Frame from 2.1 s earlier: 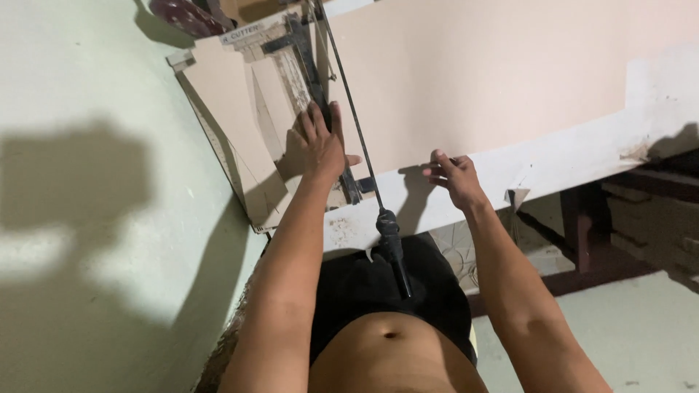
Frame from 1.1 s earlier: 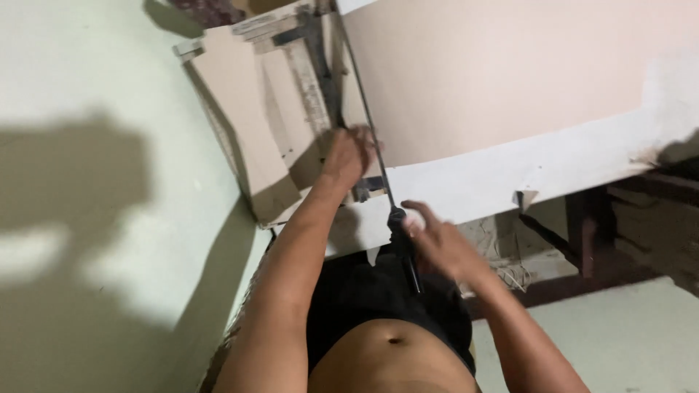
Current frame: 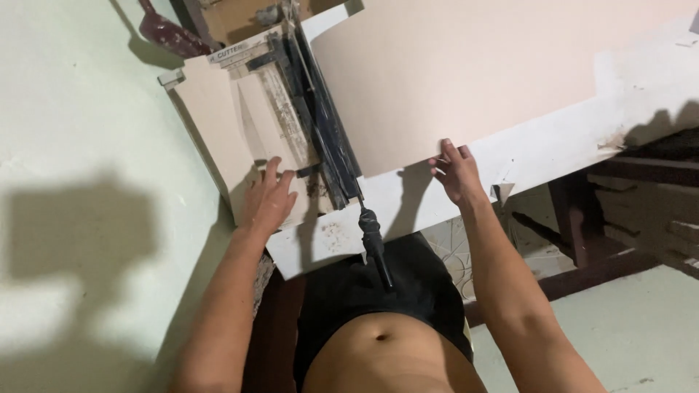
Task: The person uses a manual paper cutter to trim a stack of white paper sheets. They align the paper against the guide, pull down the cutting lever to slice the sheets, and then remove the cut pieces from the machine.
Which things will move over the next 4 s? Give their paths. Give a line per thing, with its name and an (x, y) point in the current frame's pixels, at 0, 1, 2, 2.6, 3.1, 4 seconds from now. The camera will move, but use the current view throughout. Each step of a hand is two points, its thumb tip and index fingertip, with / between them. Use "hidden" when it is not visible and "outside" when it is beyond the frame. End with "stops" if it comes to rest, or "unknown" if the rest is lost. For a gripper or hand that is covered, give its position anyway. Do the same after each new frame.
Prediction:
large beige paper sheet: (457, 79) (431, 88) (430, 79) (457, 83) (471, 89) (492, 98)
beige paper strip: hidden hidden (318, 109) (221, 138) stops
left hand: (293, 193)/(289, 176) (340, 162)/(316, 116) (346, 159)/(340, 133) (271, 188)/(278, 167) (307, 199)/(301, 174) (319, 215)/(313, 196)
right hand: (447, 141)/(450, 150) (412, 158)/(410, 169) (359, 242)/(380, 197) (488, 145)/(488, 152) unknown

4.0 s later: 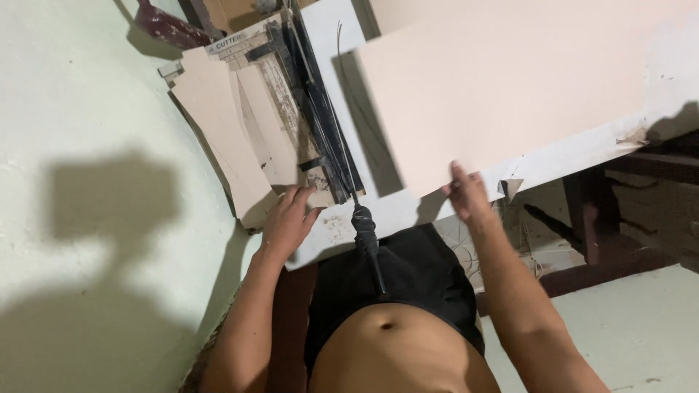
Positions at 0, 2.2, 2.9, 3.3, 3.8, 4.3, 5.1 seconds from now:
paper cutter lever with black handle: (347, 169) (347, 169) (347, 169) (347, 169) (353, 152) (352, 163) (352, 163)
large beige paper sheet: (502, 87) (443, 71) (428, 83) (431, 88) (431, 75) (431, 75) (424, 82)
beige paper strip: hidden (287, 123) (255, 112) (255, 112) (255, 112) hidden hidden
beige paper strip: hidden hidden hidden hidden (320, 103) (290, 124) (219, 122)
left hand: (317, 209)/(312, 189) (330, 198)/(328, 202) (334, 160)/(318, 112) (337, 161)/(318, 106) (337, 160)/(319, 107) (323, 195)/(323, 201) (335, 159)/(314, 110)
right hand: (452, 164)/(455, 168) (415, 152)/(434, 154) (396, 156)/(392, 167) (341, 238)/(370, 190) (371, 226)/(374, 191) (411, 162)/(422, 160) (404, 155)/(403, 167)

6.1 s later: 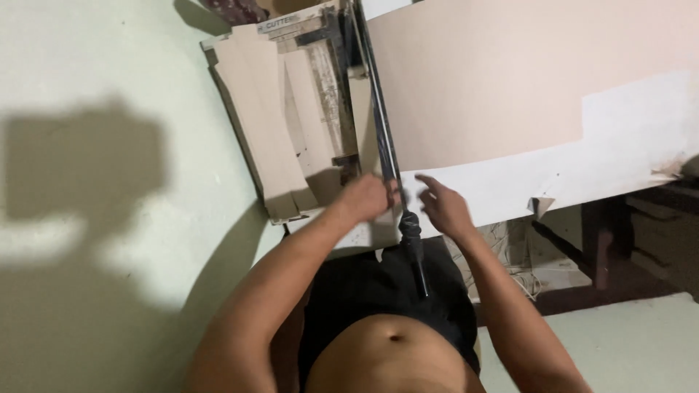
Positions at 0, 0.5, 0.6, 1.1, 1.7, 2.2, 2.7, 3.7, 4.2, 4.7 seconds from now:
large beige paper sheet: (478, 83) (478, 83) (478, 83) (481, 98) (466, 96) (466, 92) (466, 92) (457, 92) stops
beige paper strip: (366, 131) (266, 115) (267, 113) (262, 109) (262, 109) (262, 109) (262, 109) hidden hidden hidden
beige paper strip: hidden hidden hidden hidden hidden (370, 104) (355, 122) (268, 112) stops
beige paper strip: hidden hidden hidden hidden hidden hidden hidden hidden (372, 102) (337, 111)
left hand: (386, 196)/(378, 206) (288, 190)/(293, 189) (287, 189)/(292, 185) (346, 172)/(340, 161) (377, 162)/(364, 108) (377, 163)/(366, 108) (367, 187)/(366, 189) (377, 164)/(364, 113) (379, 166)/(370, 109) (354, 200)/(351, 198)
right hand: (420, 196)/(414, 178) (401, 194)/(397, 183) (403, 193)/(398, 182) (484, 167)/(489, 177) (437, 184)/(435, 191) (400, 234)/(413, 200) (447, 196)/(442, 195) (433, 181)/(434, 188) (403, 237)/(418, 202) (447, 195)/(448, 189)

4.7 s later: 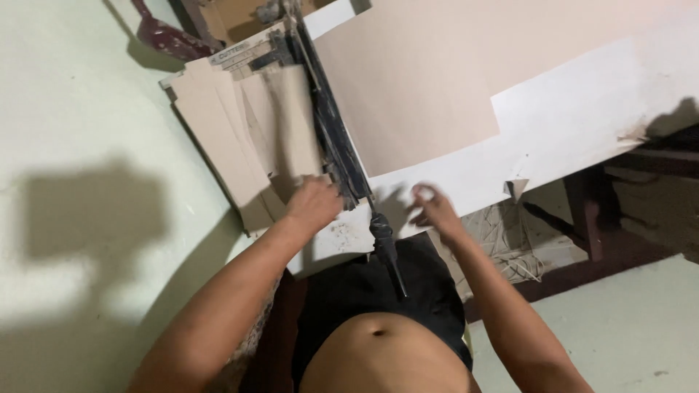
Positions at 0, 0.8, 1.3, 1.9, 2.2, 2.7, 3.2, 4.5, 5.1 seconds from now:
large beige paper sheet: (406, 87) (400, 98) (396, 97) (399, 95) (399, 95) (394, 117) (383, 96) (391, 88) (381, 104)
beige paper strip: (297, 126) (215, 150) (215, 150) (215, 150) hidden hidden hidden hidden hidden
beige paper strip: hidden hidden hidden (332, 115) (327, 128) (225, 137) (225, 137) (225, 137) hidden
beige paper strip: hidden hidden hidden hidden hidden hidden hidden (318, 128) (230, 135)
left hand: (329, 207)/(326, 207) (349, 167)/(324, 117) (347, 170)/(326, 115) (355, 169)/(336, 125) (361, 191)/(363, 194) (301, 189)/(305, 172) (347, 164)/(324, 114) (350, 198)/(354, 198) (333, 168)/(324, 140)
right hand: (412, 190)/(415, 184) (405, 167)/(401, 177) (371, 256)/(381, 207) (374, 254)/(389, 207) (411, 207)/(404, 197) (424, 178)/(427, 180) (398, 166)/(398, 173) (425, 172)/(435, 169) (444, 156)/(447, 137)

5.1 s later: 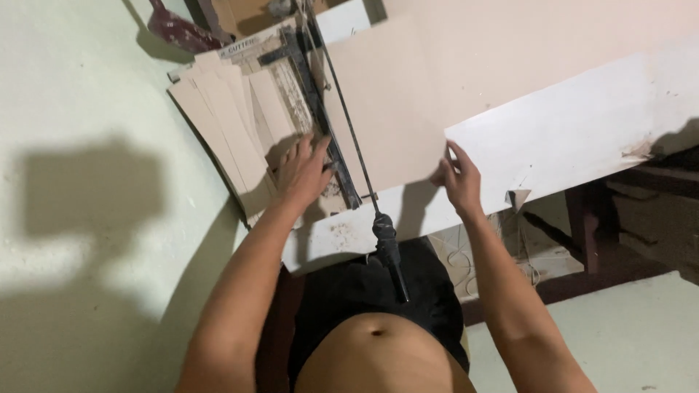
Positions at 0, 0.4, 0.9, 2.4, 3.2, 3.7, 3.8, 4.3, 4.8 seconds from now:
large beige paper sheet: (384, 107) (383, 101) (385, 96) (384, 93) (370, 102) stops
beige paper strip: hidden hidden hidden hidden hidden hidden (337, 107) (333, 123) (202, 134)
left hand: (334, 169)/(326, 141) (353, 164)/(328, 113) (348, 166)/(329, 112) (296, 190)/(296, 180) (352, 170)/(329, 119) (347, 170)/(328, 118) (347, 169)/(328, 118) (351, 181)/(353, 175) (271, 195)/(278, 191)
right hand: (445, 162)/(449, 143) (438, 150)/(441, 129) (376, 233)/(386, 203) (436, 148)/(446, 119) (419, 159)/(419, 135) (368, 239)/(381, 209) (374, 229)/(382, 204) (379, 209)/(384, 203) (405, 157)/(418, 148)

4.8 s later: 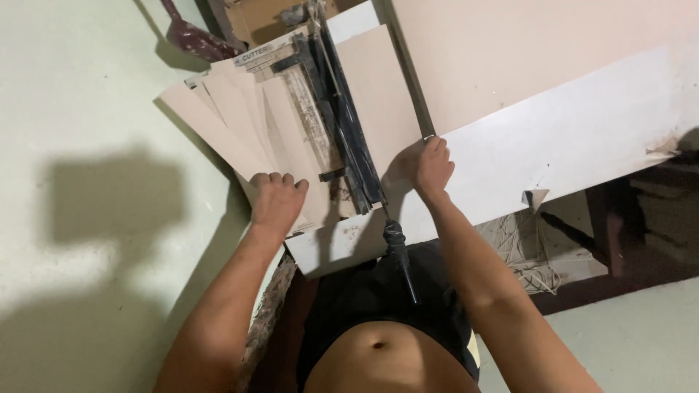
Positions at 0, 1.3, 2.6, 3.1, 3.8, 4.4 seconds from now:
large beige paper sheet: (382, 104) (368, 112) (379, 106) (375, 102) (358, 113) (360, 114)
beige paper strip: (218, 140) (235, 146) (235, 146) hidden hidden hidden
beige paper strip: hidden hidden (344, 122) (238, 135) stops
left hand: (286, 198)/(292, 194) (363, 174)/(342, 124) (362, 186)/(371, 163) (284, 209)/(295, 197) (358, 165)/(344, 125) (362, 169)/(341, 118)
right hand: (417, 158)/(431, 150) (412, 166)/(412, 140) (399, 221)/(399, 209) (393, 157)/(416, 138) (390, 156)/(388, 138) (388, 151)/(387, 133)

